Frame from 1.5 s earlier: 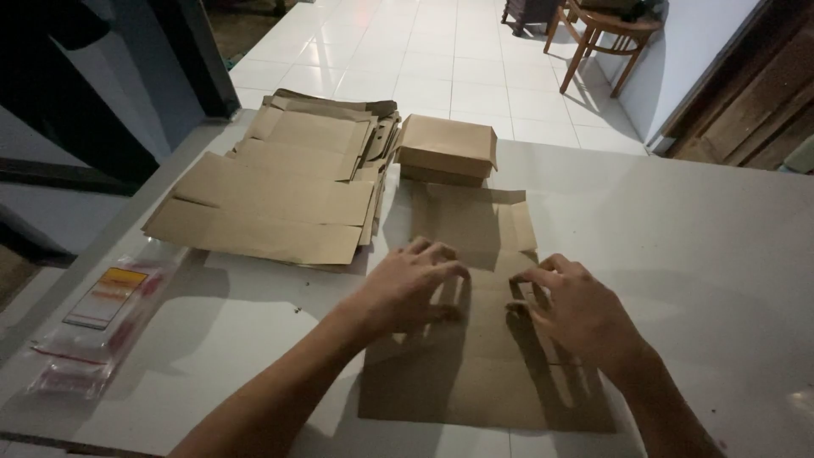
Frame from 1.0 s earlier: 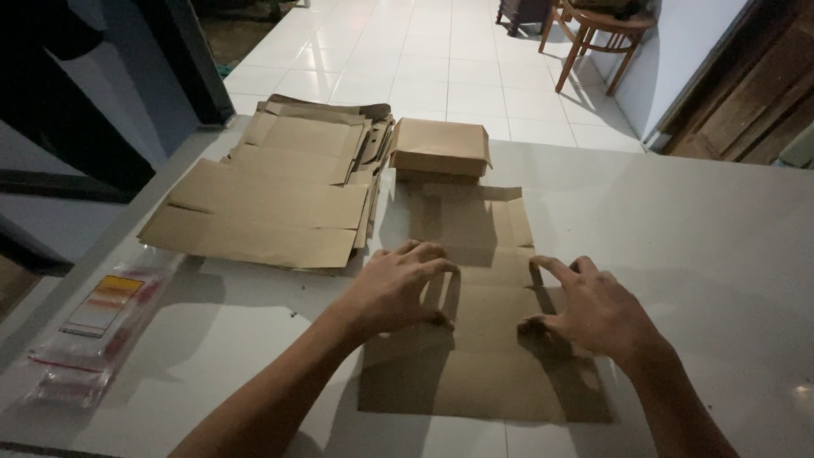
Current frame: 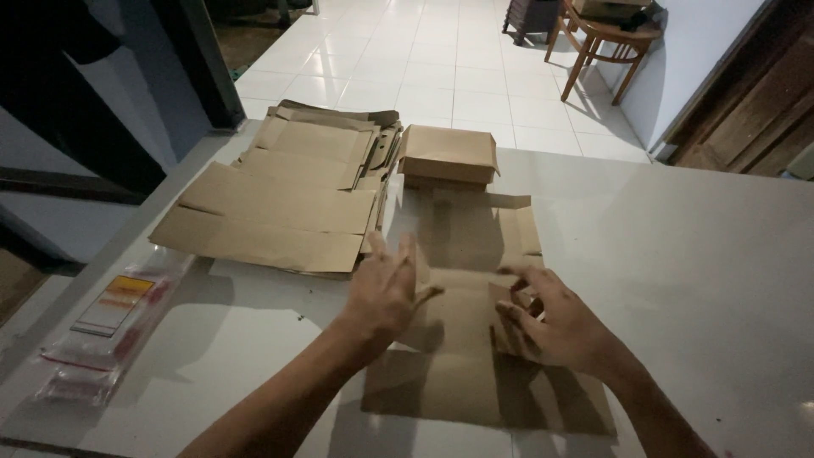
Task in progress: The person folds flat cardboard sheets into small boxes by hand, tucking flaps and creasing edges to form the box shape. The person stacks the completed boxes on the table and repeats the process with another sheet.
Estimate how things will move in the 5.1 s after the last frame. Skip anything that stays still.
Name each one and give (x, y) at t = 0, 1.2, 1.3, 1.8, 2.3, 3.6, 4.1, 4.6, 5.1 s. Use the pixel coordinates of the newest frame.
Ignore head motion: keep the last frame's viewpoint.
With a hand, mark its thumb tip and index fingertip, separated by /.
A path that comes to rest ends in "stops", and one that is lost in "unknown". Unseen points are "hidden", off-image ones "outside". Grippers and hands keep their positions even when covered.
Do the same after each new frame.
flat brown cardboard box blank: (473, 293) (484, 309) stops
left hand: (442, 294)/(407, 230) (473, 363)/(461, 342) (463, 358)/(461, 348) (457, 376)/(460, 375) (459, 277)/(451, 301) outside/(546, 375) (481, 448)/(543, 374) (483, 456)/(552, 384) outside/(560, 385)
right hand: (506, 308)/(499, 273) (489, 369)/(490, 381) (484, 337)/(502, 361) (515, 314)/(489, 307) (502, 337)/(486, 301) (541, 326)/(539, 324) (533, 321)/(533, 319) (524, 323)/(533, 317) (526, 321)/(533, 315)

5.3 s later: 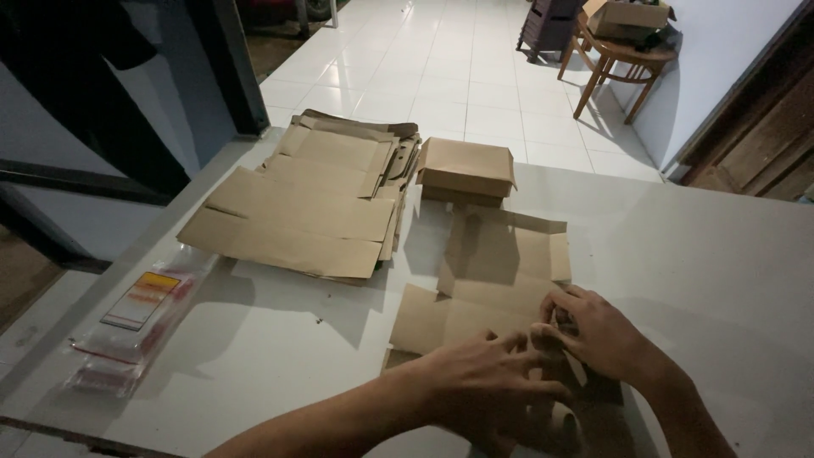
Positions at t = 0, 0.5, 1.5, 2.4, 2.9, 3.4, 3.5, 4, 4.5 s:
flat brown cardboard box blank: (499, 317) (498, 316) (498, 313) (501, 310) (508, 303) (511, 303) (510, 304) (503, 296) (499, 294)
left hand: (509, 451)/(578, 395) (515, 422)/(575, 419) (529, 453)/(584, 408) (521, 395)/(581, 402) (479, 333)/(511, 309) (499, 344)/(495, 290) (499, 344)/(490, 292) (496, 345)/(486, 300) (487, 343)/(504, 293)
right hand: (536, 331)/(545, 327) (533, 328)/(546, 322) (532, 327)/(543, 323) (536, 331)/(544, 325) (564, 345)/(553, 317) (585, 296)/(582, 292) (587, 286)/(585, 286) (522, 367)/(527, 363) (526, 367)/(515, 357)

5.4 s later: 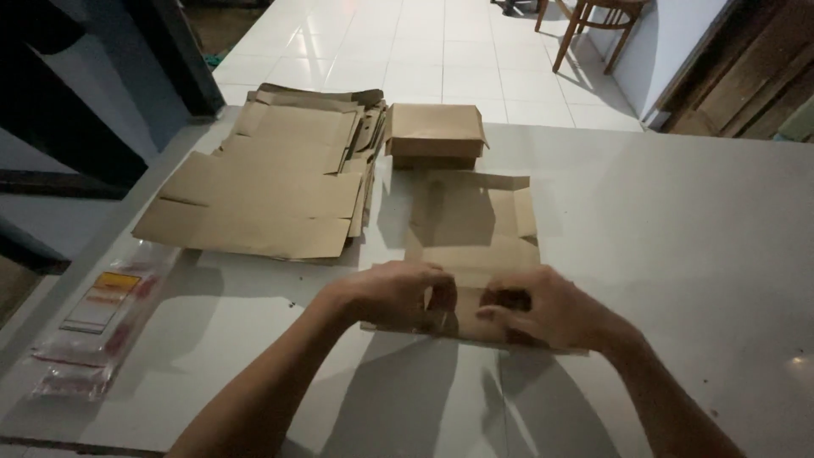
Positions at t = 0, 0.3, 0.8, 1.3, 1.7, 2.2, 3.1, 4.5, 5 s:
flat brown cardboard box blank: (471, 261) (473, 261) (474, 262) (475, 260) (475, 261) (479, 267) (474, 279) stops
left hand: (439, 334)/(446, 312) (428, 331)/(442, 304) (430, 331)/(447, 307) (437, 334)/(455, 300) (450, 326)/(454, 299) (438, 248)/(433, 259) (403, 292)/(365, 331) (433, 310)/(445, 301) (431, 302)/(436, 292)
right hand: (478, 313)/(476, 301) (532, 322)/(535, 313) (480, 315)/(487, 319) (568, 269)/(572, 255) (502, 314)/(491, 279) (496, 362)/(486, 336) (488, 362)/(470, 314) (551, 277)/(545, 257) (482, 299)/(486, 302)

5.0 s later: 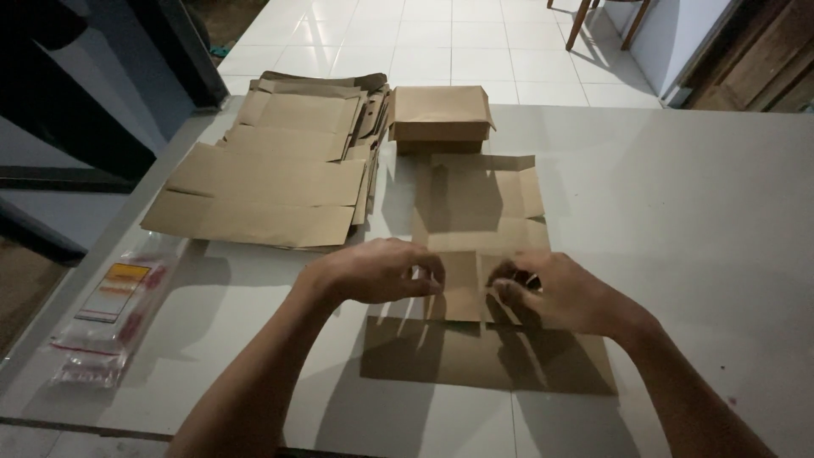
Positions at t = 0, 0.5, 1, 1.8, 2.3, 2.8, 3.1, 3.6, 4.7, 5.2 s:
flat brown cardboard box blank: (482, 265) (486, 288) (494, 295) (474, 289) (467, 282) stops
left hand: (438, 291)/(443, 281) (435, 302)/(443, 290) (444, 301)/(470, 283) (408, 291)/(378, 315) (462, 379)/(508, 308) (455, 412)/(524, 342) (464, 417)/(540, 356) (464, 384)/(540, 373) (468, 420)/(557, 378) (459, 385)/(542, 360)
right hand: (490, 287)/(495, 290) (524, 305)/(526, 295) (534, 258)/(511, 278) (545, 265)/(548, 274) (557, 298)/(502, 254) (530, 296)/(503, 251) (533, 299)/(501, 251) (529, 295)/(499, 251) (527, 297)/(499, 250) (536, 299)/(497, 244)

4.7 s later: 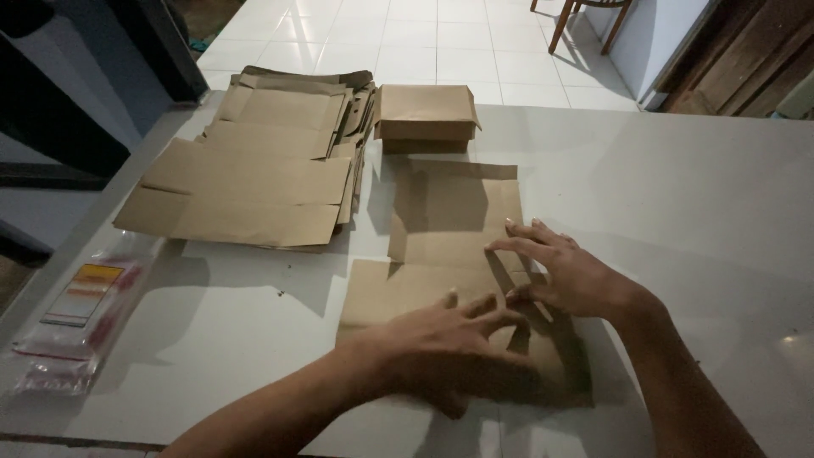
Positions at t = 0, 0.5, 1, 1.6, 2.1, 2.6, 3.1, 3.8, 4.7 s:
flat brown cardboard box blank: (458, 275) (459, 276) (460, 276) (458, 273) (459, 264) (456, 253) (461, 251) (461, 255) (446, 254)
left hand: (458, 419)/(545, 375) (449, 384)/(531, 357) (467, 402)/(532, 341) (458, 408)/(532, 351) (442, 344)/(510, 360) (449, 313)/(522, 297) (449, 307)/(479, 270) (427, 293)/(442, 273) (421, 297)/(432, 275)
right hand: (514, 295)/(488, 248) (523, 296)/(485, 243) (515, 290)/(487, 245) (521, 287)/(486, 247) (531, 298)/(488, 247) (516, 281)/(491, 244) (511, 292)/(489, 247) (520, 242)/(512, 243) (462, 315)/(473, 320)

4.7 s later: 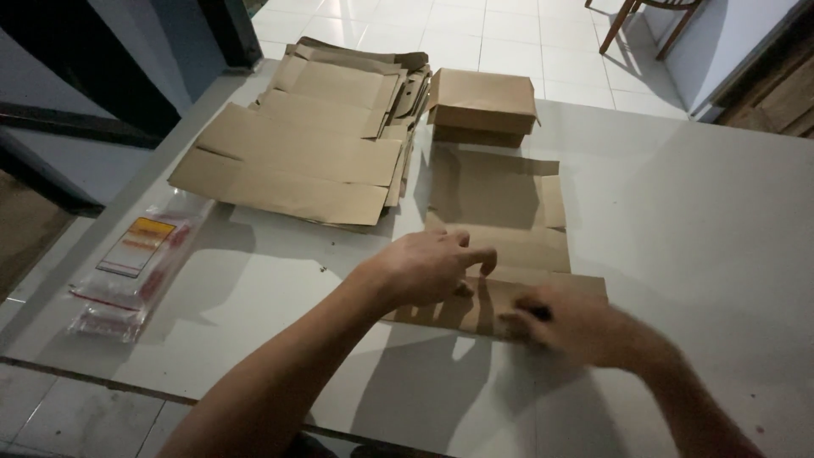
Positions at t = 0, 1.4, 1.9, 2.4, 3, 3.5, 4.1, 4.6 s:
flat brown cardboard box blank: (496, 252) (498, 251) (500, 254) (506, 268) (502, 289) (501, 291) (493, 264) (489, 268)
left hand: (467, 293)/(479, 272) (487, 319)/(476, 318) (475, 295)/(472, 288) (466, 280)/(435, 307) (421, 316)/(401, 267) (416, 324)/(397, 276) (436, 246)/(429, 212) (462, 242)/(441, 252)
right hand: (506, 316)/(515, 322) (555, 304)/(569, 314) (525, 329)/(533, 297) (603, 379)/(542, 336) (579, 321)/(578, 303) (586, 345)/(588, 294) (597, 276)/(597, 243) (580, 268)/(579, 245)

